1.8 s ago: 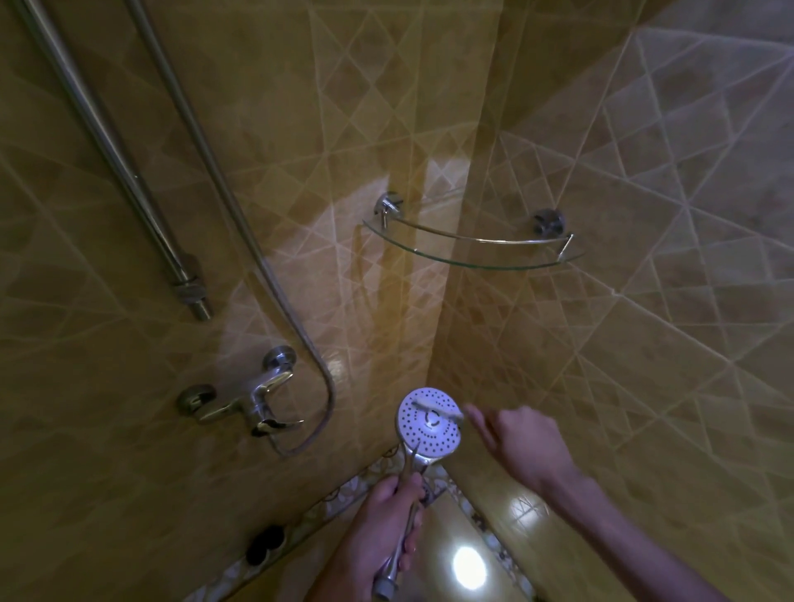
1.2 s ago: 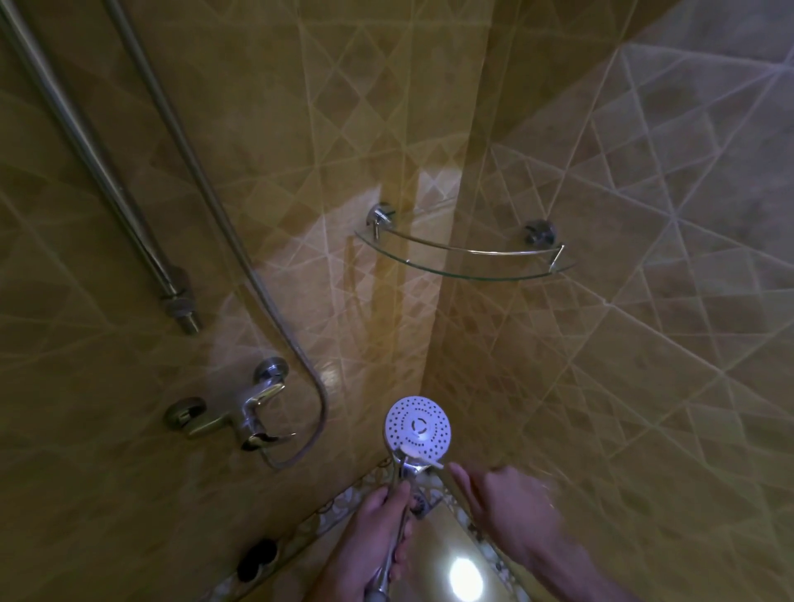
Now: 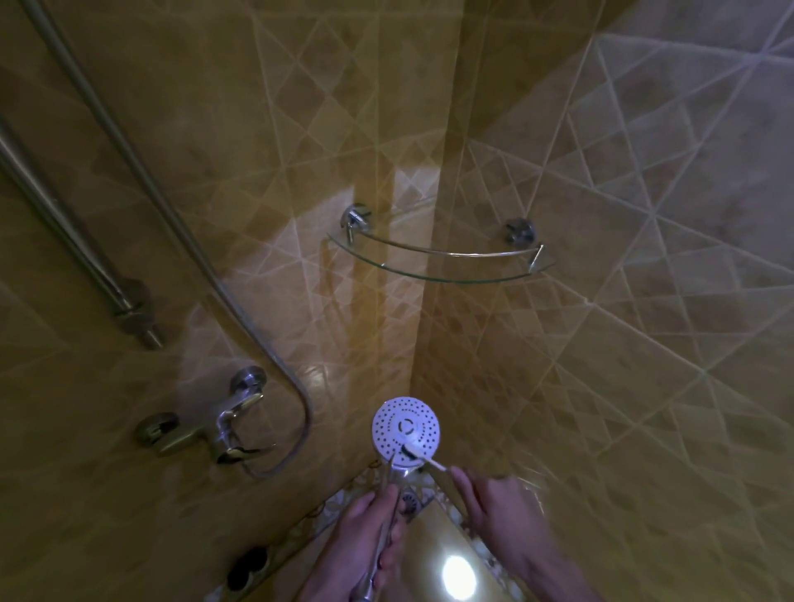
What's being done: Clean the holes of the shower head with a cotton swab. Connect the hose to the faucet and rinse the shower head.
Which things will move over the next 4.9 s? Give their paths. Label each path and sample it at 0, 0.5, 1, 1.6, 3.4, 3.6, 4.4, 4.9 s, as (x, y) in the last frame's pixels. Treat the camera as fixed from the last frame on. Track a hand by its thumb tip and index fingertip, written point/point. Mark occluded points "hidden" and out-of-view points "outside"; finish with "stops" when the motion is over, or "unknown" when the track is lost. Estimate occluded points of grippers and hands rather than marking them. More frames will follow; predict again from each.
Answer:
chrome handheld shower head: (404, 434) (395, 424) hidden hidden hidden hidden (38, 93) (58, 134)
white toothbrush: (435, 464) (480, 337) hidden hidden hidden hidden (419, 229) (419, 229)
flexible metal shower hose: (216, 283) (216, 283) (216, 283) (216, 283) hidden hidden (147, 134) (182, 152)
right hand: (459, 473)/(461, 475) (501, 355)/(497, 372) unknown

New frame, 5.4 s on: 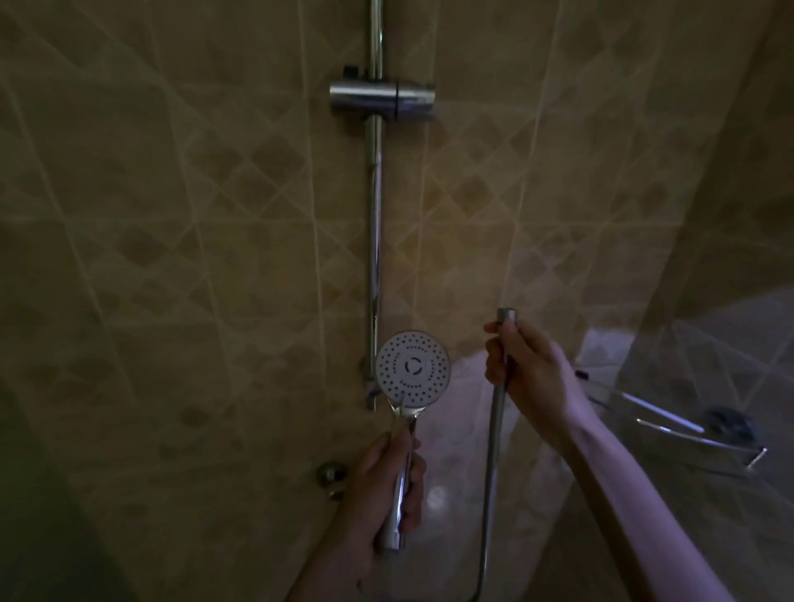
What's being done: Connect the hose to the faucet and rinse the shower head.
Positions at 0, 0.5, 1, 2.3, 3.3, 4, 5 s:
chrome handheld shower head: (412, 374) (351, 526) (320, 588) outside (307, 598) (324, 589) (335, 582)
flexible metal shower hose: (493, 459) outside outside outside outside outside outside
left hand: (412, 434)/(419, 458) (356, 601)/outside outside outside outside outside outside
right hand: (505, 323)/(483, 332) (426, 501)/(421, 514) (380, 555)/(388, 564) (368, 556)/(378, 568) outside/(362, 592) (340, 597)/(351, 589) (354, 596)/(373, 597)

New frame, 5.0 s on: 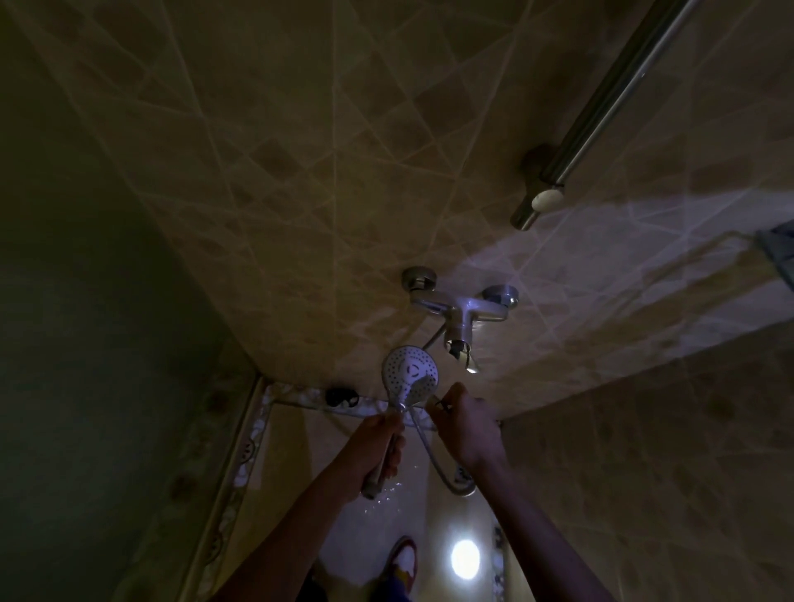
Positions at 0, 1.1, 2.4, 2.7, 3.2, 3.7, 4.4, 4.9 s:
chrome handheld shower head: (409, 379) (438, 402) (485, 423) (490, 426) (488, 426) (485, 432) (479, 441) (477, 445)
flexible metal shower hose: (449, 485) (460, 504) (486, 528) (487, 542) (487, 531) (484, 536) (489, 545) (489, 550)
left hand: (402, 414)/(401, 436) (431, 436)/(420, 458) (464, 455)/(459, 477) (472, 457)/(463, 482) (470, 457)/(461, 477) (466, 467)/(458, 487) (459, 474)/(453, 501) (456, 479)/(449, 506)
right hand: (432, 400)/(448, 405) (460, 420)/(470, 429) (513, 446)/(514, 471) (499, 448)/(505, 473) (511, 445)/(518, 472) (503, 436)/(502, 465) (498, 446)/(505, 480) (501, 465)/(509, 502)

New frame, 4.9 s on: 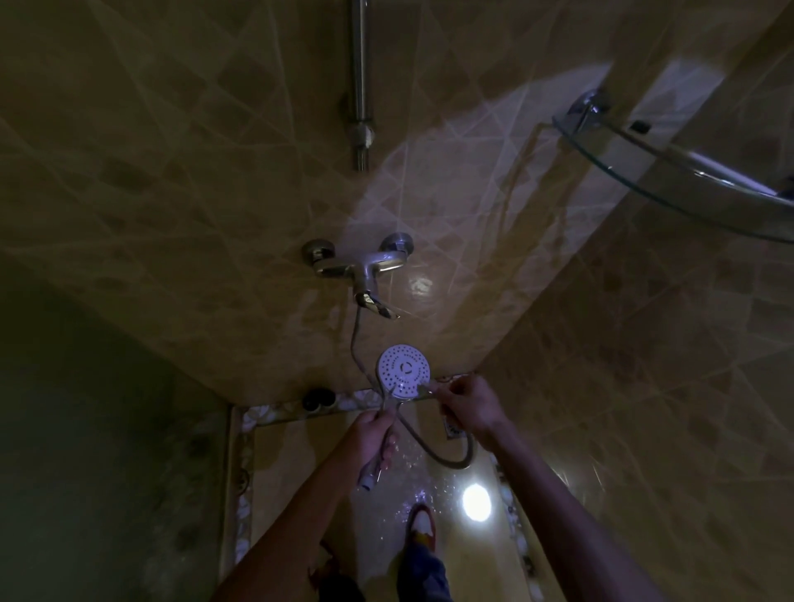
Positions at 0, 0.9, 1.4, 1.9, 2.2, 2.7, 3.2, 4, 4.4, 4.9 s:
chrome handheld shower head: (403, 375) (345, 368) (311, 362) (343, 350) (388, 329) (450, 289) (443, 277) (407, 275) (403, 274) (391, 264)
flexible metal shower hose: (434, 456) (418, 436) (410, 391) (411, 411) (437, 447) (491, 470) (506, 469) (479, 464) (468, 466) (462, 475)
left hand: (394, 409)/(391, 433) (341, 407)/(343, 430) (312, 401)/(315, 426) (337, 389)/(343, 413) (390, 368)/(391, 389) (480, 353)/(484, 354) (491, 342)/(492, 333) (463, 330)/(465, 327) (457, 333)/(461, 329) (445, 323)/(446, 319)
right hand: (427, 383)/(442, 411) (407, 338)/(420, 346) (380, 321)/(392, 327) (406, 331)/(416, 351) (446, 369)/(452, 387) (529, 429)/(532, 430) (526, 431)/(538, 427) (505, 405)/(505, 409) (500, 407)/(498, 414) (500, 394)/(485, 415)

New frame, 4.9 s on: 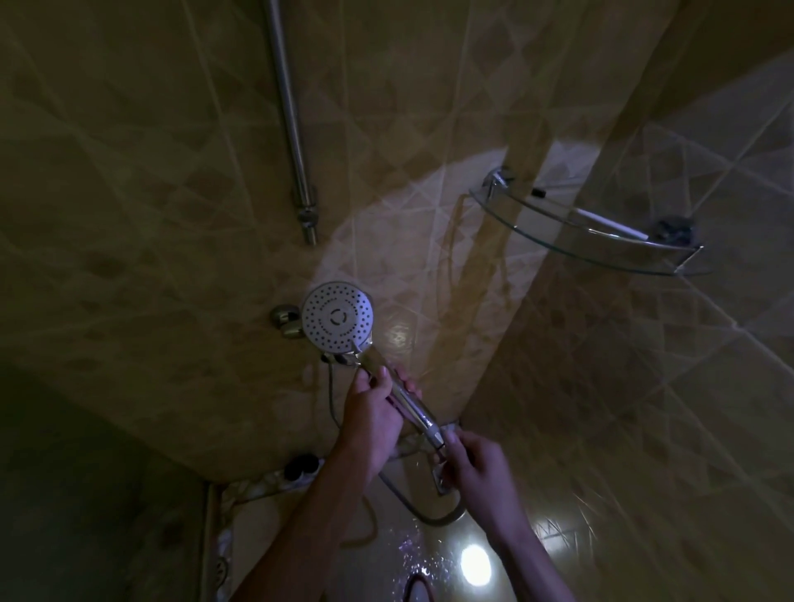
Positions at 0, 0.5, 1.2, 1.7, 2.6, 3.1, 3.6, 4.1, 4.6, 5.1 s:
chrome handheld shower head: (339, 321) (333, 313) (332, 312) (335, 308) (315, 303) (303, 301) stops
flexible metal shower hose: (416, 513) (413, 508) (404, 514) (404, 518) (404, 504) (394, 503) (388, 504) (397, 489) (396, 504) (404, 504)
left hand: (391, 369)/(392, 366) (387, 364)/(387, 360) (392, 364)/(387, 360) (389, 365)/(388, 360) (377, 354)/(373, 350) (362, 350)/(363, 345) (358, 343)/(352, 330) (363, 343)/(362, 340) (367, 345)/(362, 338) (368, 349)/(364, 340)
right hand: (444, 430)/(435, 452) (433, 431)/(425, 457) (418, 445)/(430, 437) (423, 438)/(417, 465) (407, 428)/(406, 432) (396, 418)/(398, 417) (394, 411)/(399, 412) (399, 412)/(402, 416) (402, 413)/(409, 413) (404, 419)/(405, 414)

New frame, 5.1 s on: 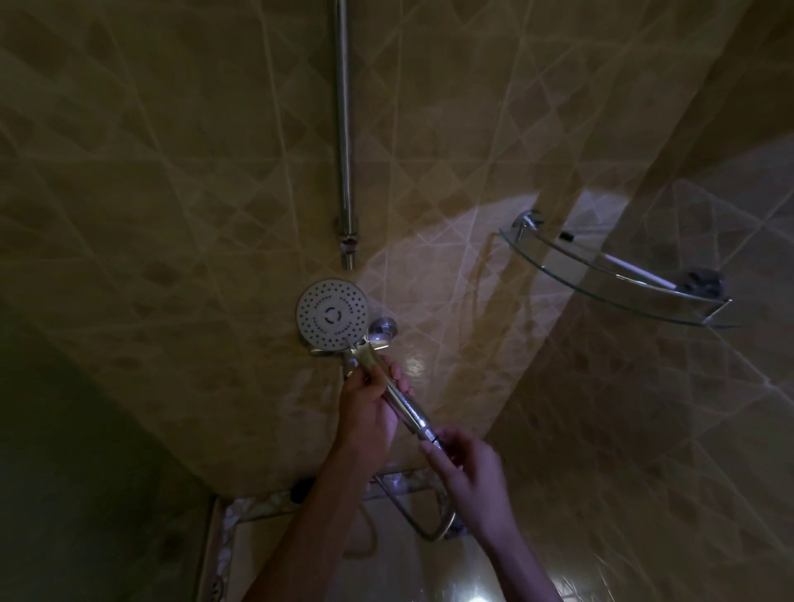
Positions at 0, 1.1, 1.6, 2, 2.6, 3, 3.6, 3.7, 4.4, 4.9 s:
chrome handheld shower head: (334, 319) (333, 317) (342, 320) (337, 320) (333, 326) (333, 323) (341, 323) (337, 324) (394, 322) (440, 349)
flexible metal shower hose: (418, 530) (417, 532) (417, 527) (411, 546) (420, 538) (417, 546) (419, 561) (417, 562) (437, 561) (471, 529)
left hand: (395, 372)/(391, 363) (389, 368)/(392, 361) (397, 374)/(396, 366) (397, 371)/(392, 367) (395, 381)/(390, 372) (390, 379)/(387, 370) (391, 381)/(392, 375) (393, 383)/(390, 374) (419, 361)/(426, 379) (461, 382)/(461, 380)
right hand: (424, 444)/(425, 439) (424, 444)/(421, 440) (427, 451)/(422, 449) (422, 450)/(425, 440) (421, 440)/(420, 449) (427, 438)/(417, 473) (418, 452)/(407, 482) (418, 448)/(413, 478) (443, 421)/(425, 441) (464, 451)/(463, 444)

